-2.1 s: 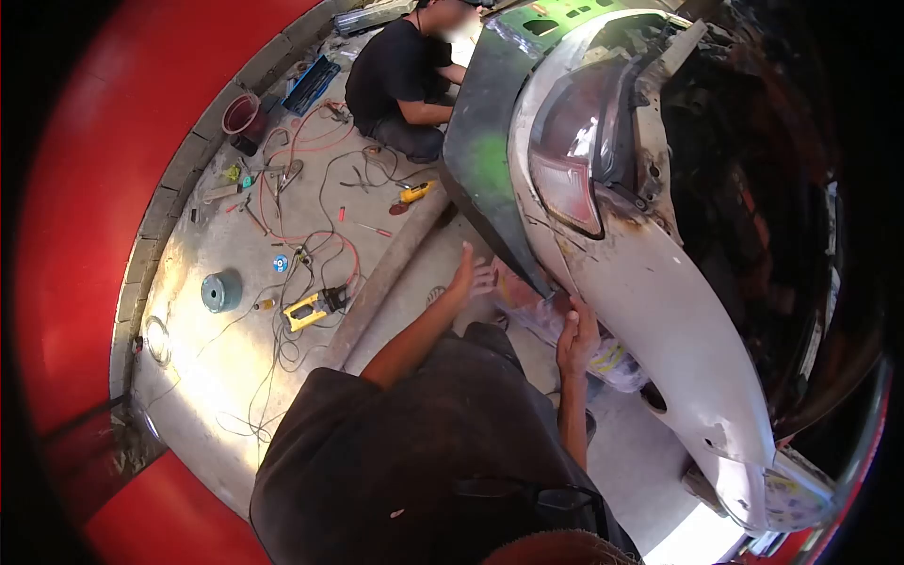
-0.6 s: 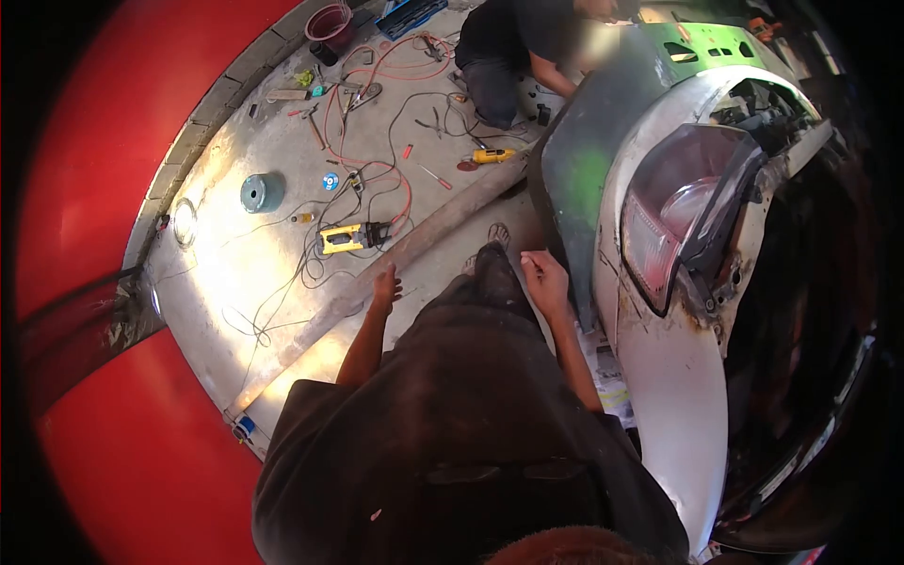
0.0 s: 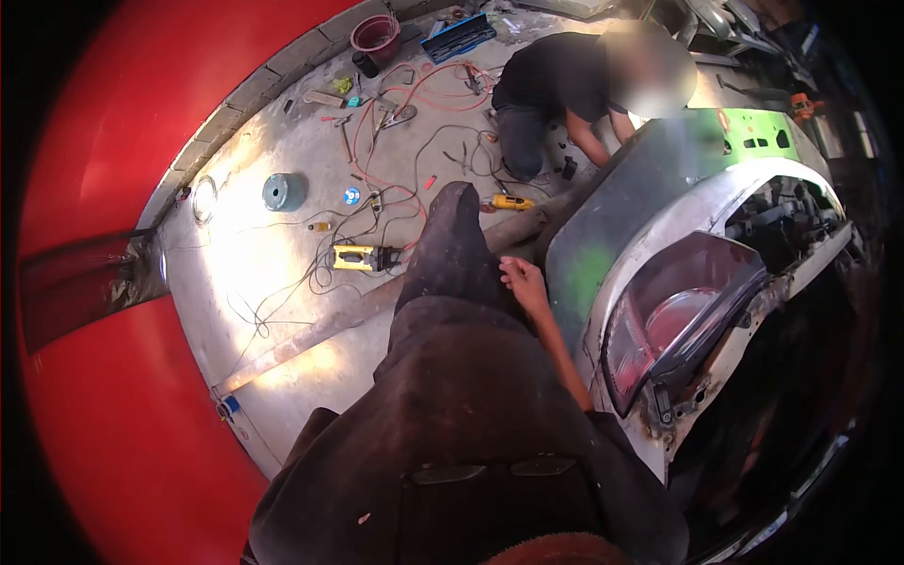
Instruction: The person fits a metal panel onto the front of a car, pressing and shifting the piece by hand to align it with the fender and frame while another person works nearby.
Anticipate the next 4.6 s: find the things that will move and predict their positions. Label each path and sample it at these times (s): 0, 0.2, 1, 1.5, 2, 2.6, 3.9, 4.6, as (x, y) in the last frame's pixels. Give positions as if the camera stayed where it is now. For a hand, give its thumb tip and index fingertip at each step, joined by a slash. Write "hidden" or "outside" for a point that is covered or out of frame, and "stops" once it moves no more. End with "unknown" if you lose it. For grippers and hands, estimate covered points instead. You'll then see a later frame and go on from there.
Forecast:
left hand: (406, 313)/(403, 319) (398, 289)/(396, 295) (332, 89)/(336, 98) (394, 27)/(390, 30) (393, 9)/(378, 21) outside (745, 32)/(740, 36) (785, 80)/(779, 81)
right hand: (505, 262)/(501, 262) (496, 223)/(492, 227) (459, 58)/(464, 68) (477, 102)/(477, 112) (503, 35)/(494, 43) outside/(563, 1) (742, 77)/(736, 78) (821, 163)/(818, 163)

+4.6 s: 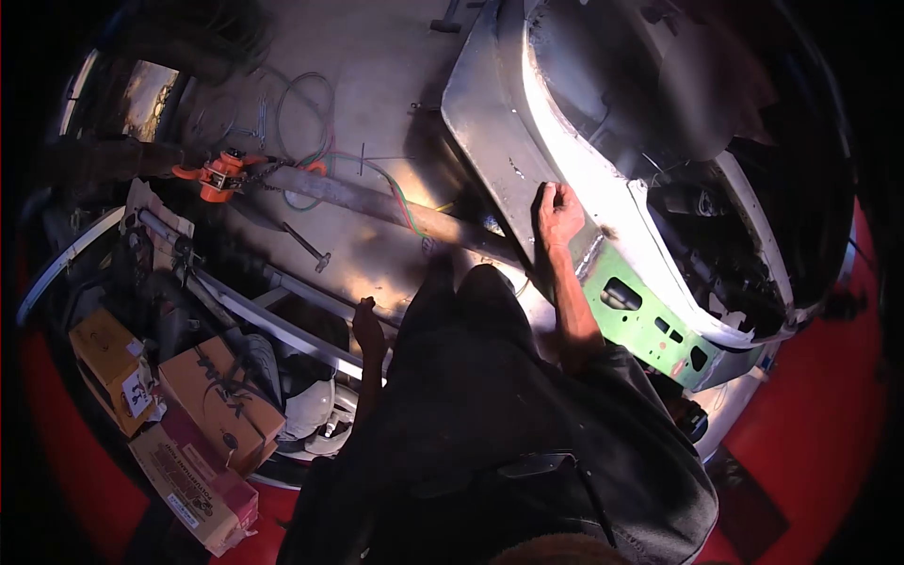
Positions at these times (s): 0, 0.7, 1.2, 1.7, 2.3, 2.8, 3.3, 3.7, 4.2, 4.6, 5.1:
grey and green metal bumper panel: (593, 268) (593, 268) (593, 268) (503, 280) (501, 285) (508, 259) (529, 254) (530, 261) (525, 267) (519, 277) (519, 276)
left hand: (366, 301)/(373, 299) (309, 215)/(322, 215) outside/(452, 8) outside/(509, 1) outside/(517, 4) outside outside outside/(524, 1) outside/(521, 1) outside/(519, 6) outside/(518, 4)
right hand: (553, 185)/(554, 191) (554, 174)/(558, 179) (558, 167)/(560, 173) (556, 171)/(559, 181) (509, 167)/(497, 193) (504, 169)/(488, 190) (494, 185)/(486, 201) (443, 180)/(456, 168) (451, 156)/(468, 143) (447, 159)/(460, 146) (445, 156)/(457, 143)

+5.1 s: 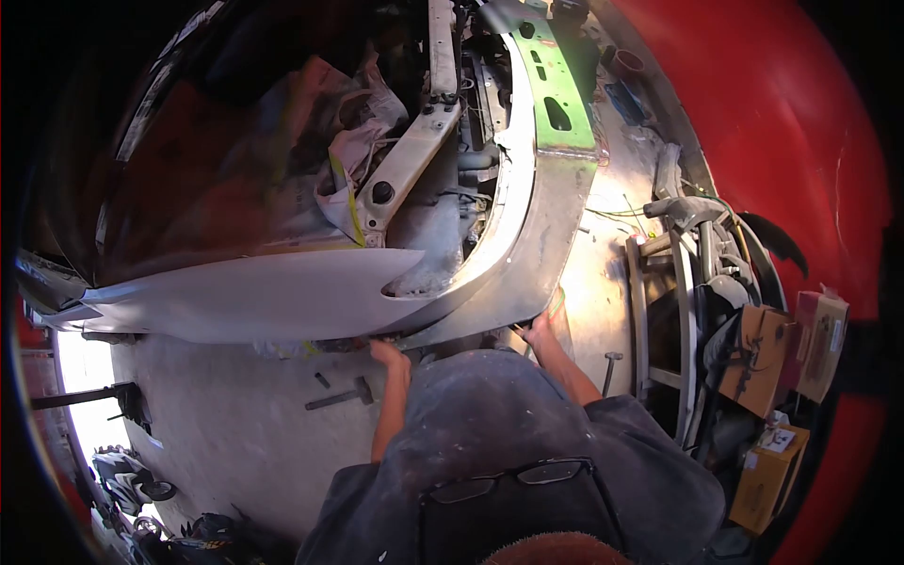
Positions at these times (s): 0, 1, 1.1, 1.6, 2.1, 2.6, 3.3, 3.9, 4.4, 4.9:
grey and green metal bumper panel: (559, 198) (551, 224) (553, 211) (553, 215) (551, 217) (553, 214) (555, 208) (548, 233) (547, 235) (555, 208)
right hand: (547, 295)/(523, 296) (559, 245)/(561, 249) (544, 232)/(548, 237) (530, 237)/(533, 246) (524, 246)/(526, 256) (522, 240)/(526, 251) (524, 241)/(527, 252) (508, 271)/(513, 283) (497, 282)/(501, 292) (498, 281)/(501, 292)

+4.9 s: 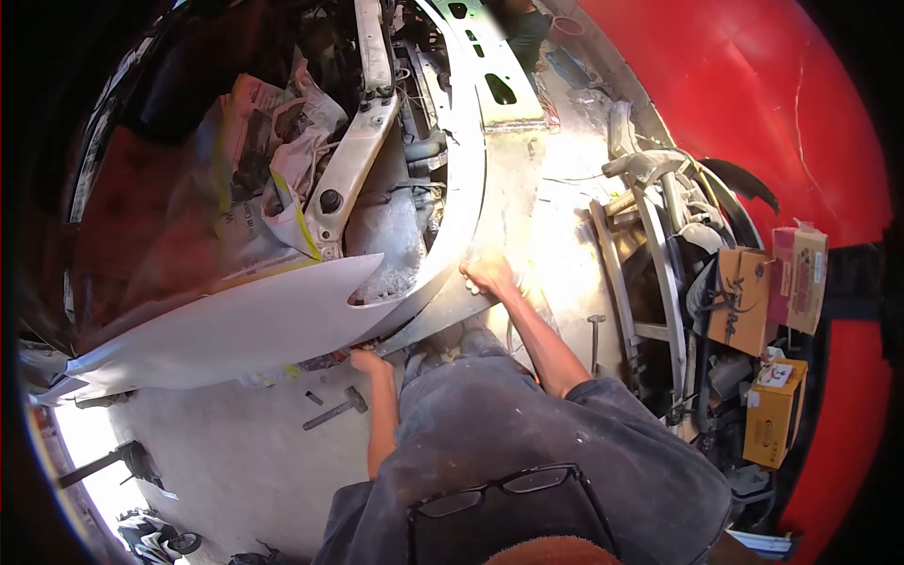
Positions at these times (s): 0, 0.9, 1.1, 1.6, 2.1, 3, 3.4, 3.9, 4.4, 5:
left hand: (350, 341)/(360, 342) (352, 342)/(361, 340) (353, 342)/(360, 339) (354, 342)/(361, 339) (351, 342)/(359, 339) (349, 343)/(359, 338) (351, 343)/(359, 338) (350, 342)/(357, 337) (341, 338)/(347, 326) (344, 342)/(354, 337)

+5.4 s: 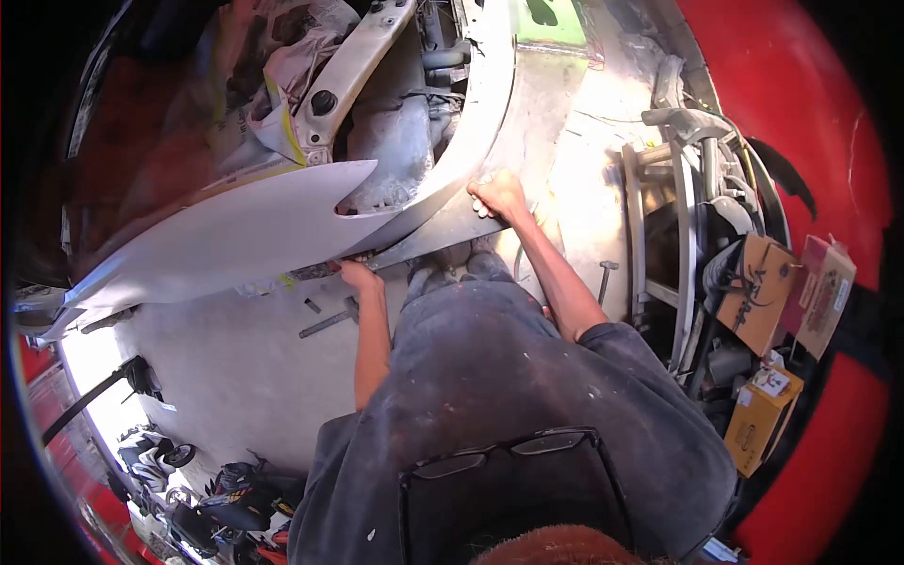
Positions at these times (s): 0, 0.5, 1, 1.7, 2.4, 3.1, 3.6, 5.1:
grey and green metal bumper panel: (534, 130) (545, 87) (538, 111) (526, 134) (528, 130) (532, 124) (539, 109) (542, 110)

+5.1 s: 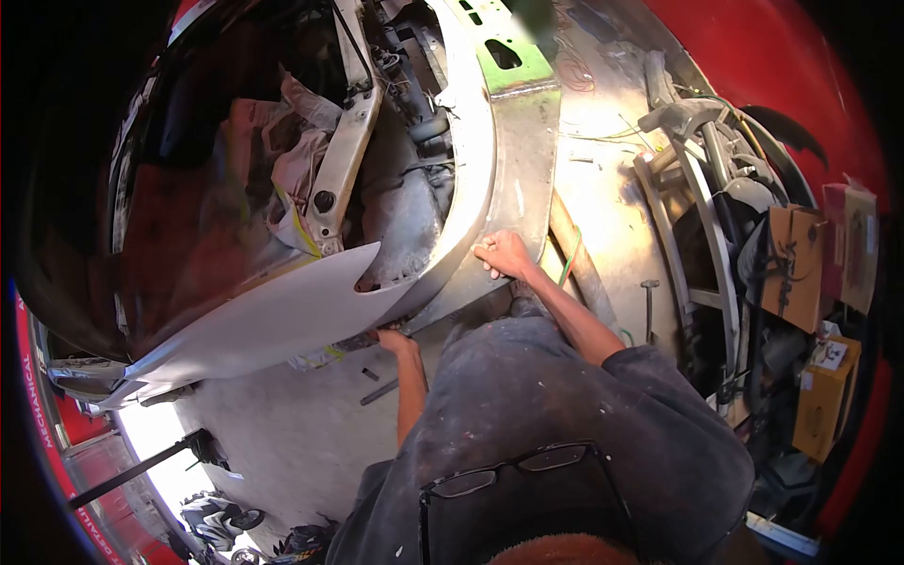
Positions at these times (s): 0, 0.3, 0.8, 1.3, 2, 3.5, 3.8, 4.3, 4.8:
grey and green metal bumper panel: (524, 155) (523, 154) (523, 153) (525, 155) (524, 135) (528, 140) (525, 141) (523, 149) (523, 150)
right hand: (479, 250)/(490, 261) (478, 249)/(488, 261) (477, 249)/(489, 261) (478, 249)/(489, 261) (477, 249)/(488, 260) (556, 234)/(537, 236) (555, 234)/(535, 235) (552, 229)/(533, 228) (545, 228)/(530, 233)

